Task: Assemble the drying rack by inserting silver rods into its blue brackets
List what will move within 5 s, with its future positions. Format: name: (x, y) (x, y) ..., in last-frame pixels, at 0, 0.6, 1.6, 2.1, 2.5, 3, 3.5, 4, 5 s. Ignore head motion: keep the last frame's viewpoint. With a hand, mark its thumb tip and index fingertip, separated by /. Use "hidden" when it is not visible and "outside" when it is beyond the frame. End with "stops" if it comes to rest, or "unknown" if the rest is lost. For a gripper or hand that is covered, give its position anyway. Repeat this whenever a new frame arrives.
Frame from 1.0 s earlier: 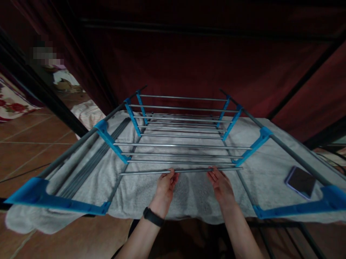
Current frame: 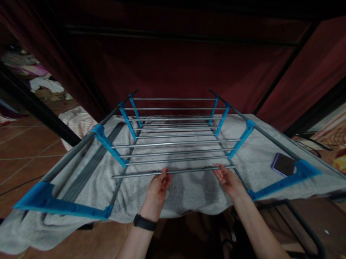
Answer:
silver metal rod: (178, 171) (184, 174) (179, 173) (183, 172) (185, 173) (187, 174) (185, 175) (179, 174) (138, 156)
left hand: (165, 173)/(164, 171) (174, 177)/(172, 174) (165, 175)/(165, 173) (169, 175)/(168, 172) (172, 176)/(172, 173) (175, 177)/(176, 174) (181, 175)/(179, 174) (188, 174)/(186, 175) (166, 158)/(152, 147)
right hand: (220, 167)/(222, 166) (206, 173)/(208, 173) (234, 167)/(227, 167) (223, 167)/(226, 168) (211, 170)/(214, 171) (205, 173)/(207, 173) (202, 175)/(204, 174) (201, 176)/(203, 174) (206, 173)/(206, 172)

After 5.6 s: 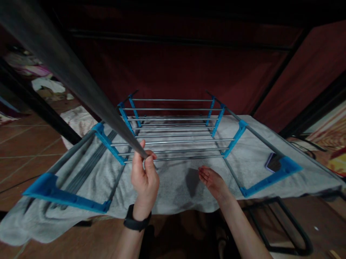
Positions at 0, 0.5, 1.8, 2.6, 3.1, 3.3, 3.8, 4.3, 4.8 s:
silver metal rod: (132, 142) (189, 152) (177, 171) (177, 173) (181, 171) (184, 169) (189, 168) (184, 169) (184, 167)
left hand: (150, 159)/(143, 142) (175, 163)/(178, 149) (176, 175)/(184, 169) (179, 175)/(181, 174) (172, 174)/(175, 173) (167, 174)/(169, 173) (150, 171)/(152, 171) (139, 171)/(136, 169) (138, 165)/(131, 159)
right hand: (204, 170)/(204, 168) (206, 168)/(207, 167) (223, 163)/(223, 162) (219, 164)/(224, 167) (224, 164)/(226, 165) (228, 164)/(230, 166) (231, 168)/(232, 166) (235, 170)/(235, 168) (236, 171)/(236, 169)

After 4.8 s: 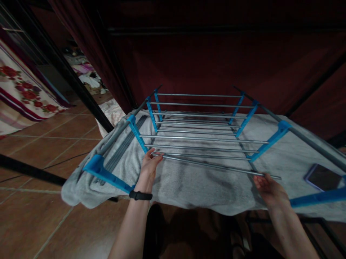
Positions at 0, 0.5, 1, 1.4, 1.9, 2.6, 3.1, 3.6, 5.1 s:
silver metal rod: (205, 165) (205, 164) (203, 163) (199, 162) (199, 163) (200, 163) (196, 165) (202, 167) (201, 171)
left hand: (161, 156)/(155, 149) (161, 156)/(159, 153) (164, 157)/(162, 154) (173, 160)/(171, 156) (172, 160)/(171, 157) (176, 160)/(177, 158) (185, 164)/(186, 161) (191, 166)/(192, 165) (199, 175)/(205, 171)
right hand: (264, 177)/(265, 175) (262, 177)/(263, 174) (257, 175)/(259, 173) (250, 170)/(252, 169) (262, 170)/(259, 168) (264, 172)/(259, 169) (254, 170)/(254, 168) (232, 170)/(236, 170) (229, 171)/(231, 171)

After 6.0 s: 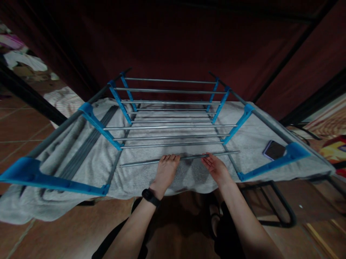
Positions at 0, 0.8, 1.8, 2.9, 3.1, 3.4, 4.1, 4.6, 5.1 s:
silver metal rod: (183, 158) (180, 158) (191, 154) (180, 154) (177, 155) (178, 154) (173, 158) (166, 157) (164, 157)
left hand: (173, 163)/(180, 159) (169, 162)/(174, 159) (139, 156)/(134, 151) (142, 155)/(138, 152) (146, 155)/(142, 152) (148, 154)/(145, 152) (155, 159)/(152, 156) (151, 157)/(148, 155) (155, 157)/(153, 154)
right hand: (208, 154)/(209, 155) (217, 151)/(216, 152) (233, 153)/(232, 153) (224, 155)/(223, 152) (221, 155)/(221, 152) (221, 154)/(220, 152) (211, 157)/(212, 155) (224, 157)/(226, 154) (221, 156)/(223, 153)

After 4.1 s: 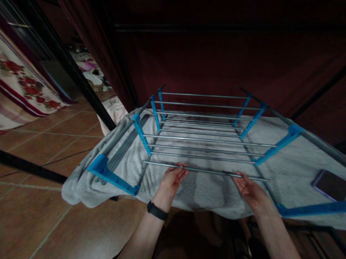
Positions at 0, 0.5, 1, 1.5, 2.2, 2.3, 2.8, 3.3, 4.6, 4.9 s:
silver metal rod: (199, 170) (192, 168) (191, 167) (189, 167) (194, 168) (196, 169) (198, 168) (206, 171) (219, 172) (221, 173)
left hand: (183, 168)/(181, 165) (179, 165)/(177, 163) (183, 166)/(182, 163) (185, 168)/(184, 164) (187, 169)/(187, 165) (186, 168)/(187, 164) (183, 167)/(184, 163) (193, 172)/(193, 167) (180, 166)/(183, 164) (168, 165)/(175, 163)
right hand: (241, 176)/(243, 174) (257, 179)/(261, 176) (254, 178)/(257, 175) (249, 177)/(253, 174) (242, 175)/(247, 175) (243, 175)/(248, 175) (248, 174)/(251, 175) (240, 175)/(244, 175) stops

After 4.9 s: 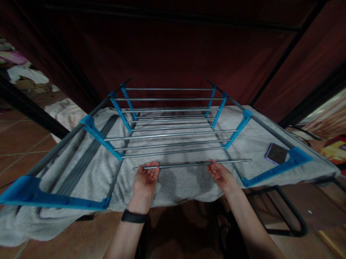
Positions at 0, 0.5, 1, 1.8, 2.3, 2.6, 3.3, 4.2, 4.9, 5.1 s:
silver metal rod: (195, 164) (194, 164) (194, 163) (183, 165) (176, 164) (174, 165) (170, 165) (175, 166) (181, 165) (183, 163)
left hand: (141, 168)/(148, 164) (134, 168)/(142, 163) (134, 167)/(142, 162) (163, 170)/(162, 166) (153, 166)/(153, 164) (161, 168)/(161, 164) (161, 167)/(162, 163) (165, 167)/(165, 164) (163, 166)/(164, 164) (157, 164)/(157, 162)
right hand: (212, 162)/(214, 162) (213, 163)/(215, 161) (212, 162)/(215, 162) (206, 163)/(207, 162) (217, 160)/(219, 160) (216, 160)/(218, 160) (223, 159)/(223, 158) (213, 160)/(216, 161) (204, 163)/(208, 163) (206, 161)/(210, 161)

